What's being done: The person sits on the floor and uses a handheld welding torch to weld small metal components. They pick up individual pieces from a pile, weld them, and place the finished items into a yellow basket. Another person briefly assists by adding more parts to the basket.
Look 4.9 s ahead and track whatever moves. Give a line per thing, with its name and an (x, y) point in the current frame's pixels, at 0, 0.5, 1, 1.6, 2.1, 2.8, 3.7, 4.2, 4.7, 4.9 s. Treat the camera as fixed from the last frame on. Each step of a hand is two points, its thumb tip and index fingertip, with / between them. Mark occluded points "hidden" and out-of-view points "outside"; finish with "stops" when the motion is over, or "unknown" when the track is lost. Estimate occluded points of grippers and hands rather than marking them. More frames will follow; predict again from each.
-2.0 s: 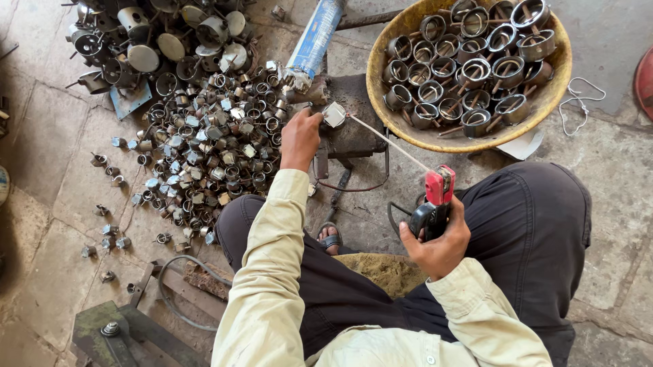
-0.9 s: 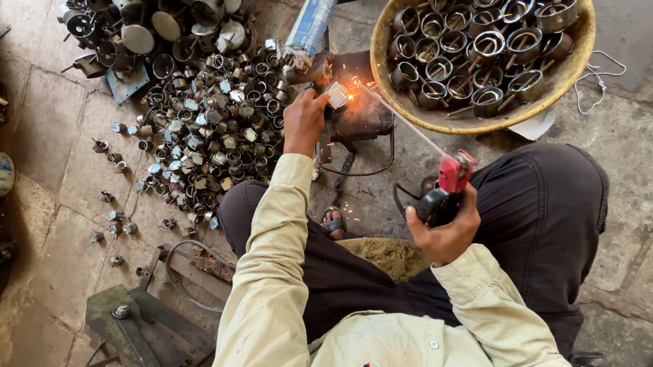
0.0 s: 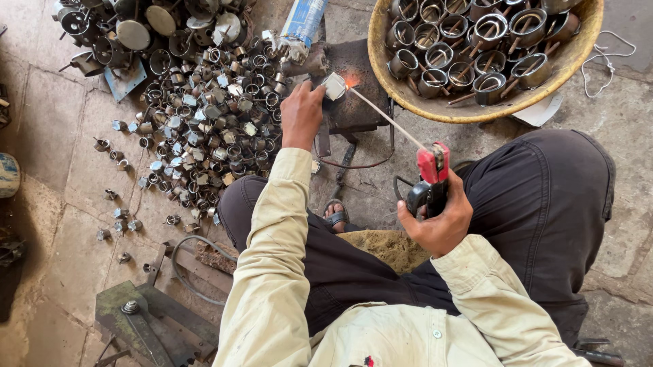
red and black electrode holder with welding rod: (431, 183) (433, 183) (431, 179) (454, 181) (415, 195) (422, 186) (423, 188) stops
right hand: (403, 203)/(436, 166) (404, 202)/(440, 167) (402, 199)/(435, 164) (426, 192)/(449, 173) (388, 212)/(413, 182) (392, 208)/(423, 182) (394, 208)/(422, 178) (394, 206)/(423, 184) stops

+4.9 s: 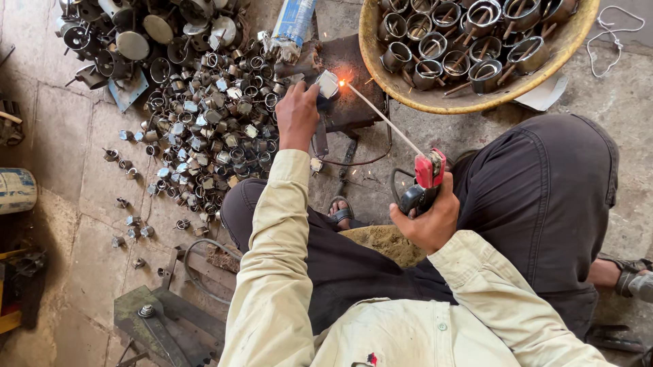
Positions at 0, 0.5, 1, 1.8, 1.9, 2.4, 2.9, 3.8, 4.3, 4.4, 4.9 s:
red and black electrode holder with welding rod: (424, 183) (423, 183) (431, 182) (425, 178) (426, 178) (427, 178) (451, 176) (476, 187) (526, 203) (528, 199) (544, 217)
small capped metal cup with pin: (328, 85) (327, 84) (326, 84) (326, 85) (327, 85) (326, 85) (330, 80) (319, 96) (167, 91) (178, 107) hidden
left hand: (309, 99)/(315, 91) (309, 99)/(316, 90) (309, 99)/(315, 90) (311, 101)/(316, 92) (311, 100)/(316, 92) (312, 104)/(315, 90) (312, 96)/(318, 85) (298, 105)/(305, 98) (223, 115)/(178, 96) (265, 106)/(245, 79) (457, 61)/(478, 25)
right hand: (394, 204)/(424, 178) (393, 204)/(422, 181) (394, 201)/(428, 177) (392, 201)/(422, 177) (394, 201)/(422, 174) (394, 202)/(423, 174) (404, 193)/(454, 161) (428, 196)/(482, 168) (474, 205)/(535, 182) (474, 202)/(535, 180) (481, 212)/(555, 193)

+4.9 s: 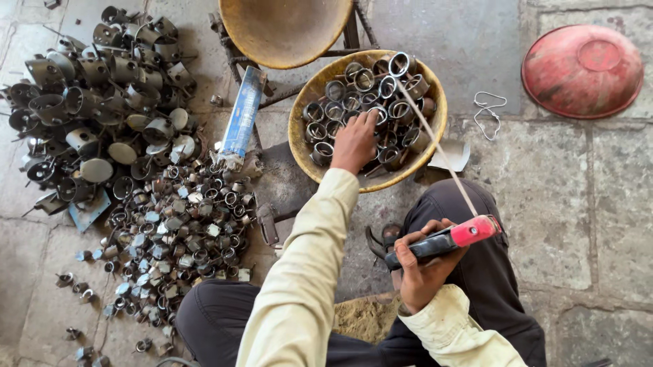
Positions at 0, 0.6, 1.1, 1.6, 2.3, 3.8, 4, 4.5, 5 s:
red and black electrode holder with welding rod: (445, 242) (411, 229) (354, 228) (357, 225) (348, 228) (347, 223) (347, 223) (350, 221) (356, 221)
small capped metal cup with pin: hidden (284, 177) (267, 183) (268, 179) stops
left hand: (368, 137)/(375, 112) (276, 179)/(272, 171) (255, 191)/(252, 185) (251, 188)/(250, 179) stops
right hand: (400, 246)/(448, 221) (378, 242)/(408, 218) (329, 256)/(357, 213) (334, 248)/(360, 208) (328, 253)/(353, 208) (326, 250)/(351, 206) (327, 249)/(351, 206) (329, 247)/(353, 207) (333, 246)/(359, 206)

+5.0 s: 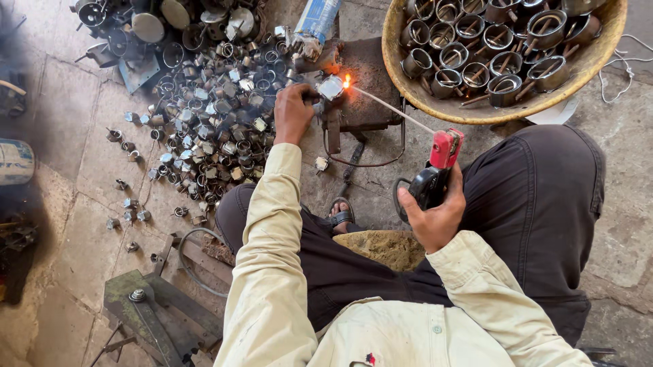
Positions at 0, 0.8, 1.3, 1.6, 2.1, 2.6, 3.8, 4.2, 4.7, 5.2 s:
red and black electrode holder with welding rod: (437, 170) (450, 171) (463, 181) (515, 190) (534, 199) (549, 201) (468, 174) (461, 173) (470, 176) (451, 176)
small capped metal cup with pin: (331, 90) (331, 89) (327, 101) (208, 37) hidden hidden hidden hidden hidden hidden
small capped metal cup with pin: (416, 63) (416, 63) (416, 63) (416, 63) (416, 63) hidden (337, 97) (341, 96) (347, 90) (340, 99)
left hand: (307, 101)/(313, 92) (310, 98)/(312, 90) (308, 114)/(309, 99) (224, 72)/(204, 42) (408, 75)/(433, 49) (426, 60)/(452, 42) (322, 85)/(304, 56) (317, 83)/(320, 81) (334, 92)/(317, 51) (325, 109)/(329, 86)
right hand: (402, 191)/(445, 154) (413, 187)/(449, 158) (423, 188)/(483, 162) (464, 190)/(539, 176) (476, 198)/(553, 184) (490, 199)/(567, 189) (425, 184)/(484, 157) (419, 186)/(475, 157) (424, 188)/(484, 160) (408, 194)/(460, 158)

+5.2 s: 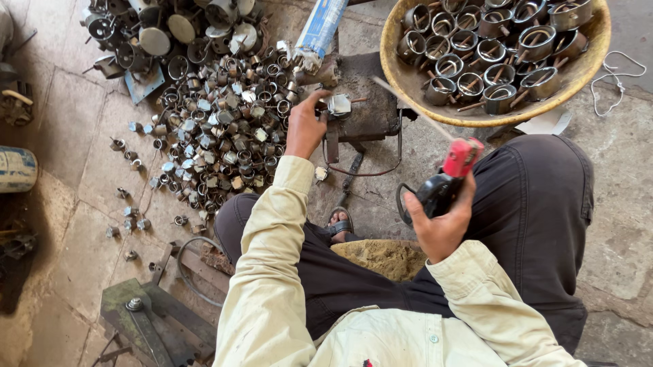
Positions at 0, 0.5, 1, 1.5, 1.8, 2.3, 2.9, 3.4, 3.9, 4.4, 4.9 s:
red and black electrode holder with welding rod: (448, 179) (430, 180) (429, 179) (430, 181) (425, 180) (424, 182) (432, 178) (447, 178) stops
left hand: (325, 116)/(328, 93) (317, 110)/(315, 101) (316, 109)/(315, 98) (313, 113)/(313, 96) (314, 112)/(314, 97) (313, 110)/(317, 96) (313, 111)/(320, 106) (315, 112)/(319, 98) (317, 109)/(319, 109) (319, 107)/(321, 103) (313, 110)/(318, 99)
right hand: (406, 198)/(457, 162) (397, 202)/(443, 163) (396, 202)/(442, 162) (397, 202)/(445, 161) (394, 200)/(440, 160) (393, 202)/(439, 162) (398, 198)/(433, 164) (418, 190)/(437, 175) (414, 189)/(440, 166) stops

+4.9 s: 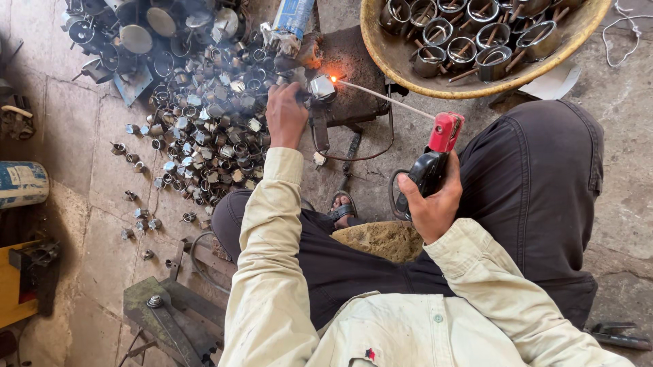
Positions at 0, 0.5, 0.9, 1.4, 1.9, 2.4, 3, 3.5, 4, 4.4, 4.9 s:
red and black electrode holder with welding rod: (435, 160) (432, 160) (435, 161) (433, 160) (433, 160) (433, 161) (432, 164) (445, 170) (531, 183) (539, 184) (535, 176)
small capped metal cup with pin: (321, 88) (320, 86) (321, 88) (322, 88) (320, 89) (322, 87) (321, 94) (320, 99) (175, 87) hidden hidden
small capped metal cup with pin: (396, 13) (396, 13) (396, 13) (396, 13) (396, 13) (396, 13) (396, 13) (396, 13) (396, 13) (385, 24) hidden
left hand: (296, 98)/(299, 85) (300, 98)/(303, 94) (301, 97)/(302, 91) (298, 99)/(303, 94) (301, 96)/(304, 95) (299, 99)/(303, 92) (305, 91)/(302, 87) (301, 110)/(305, 99) (310, 87)/(302, 57) (393, 29)/(404, 7) (388, 38)/(393, 16)
right hand: (400, 178)/(429, 149) (401, 177)/(424, 155) (402, 177)/(431, 147) (401, 177)/(429, 147) (401, 174)/(424, 152) (400, 178)/(427, 152) (398, 179)/(424, 155) (413, 183)/(450, 152) (475, 182)/(561, 163) (478, 187)/(560, 166) (475, 183)/(548, 158)

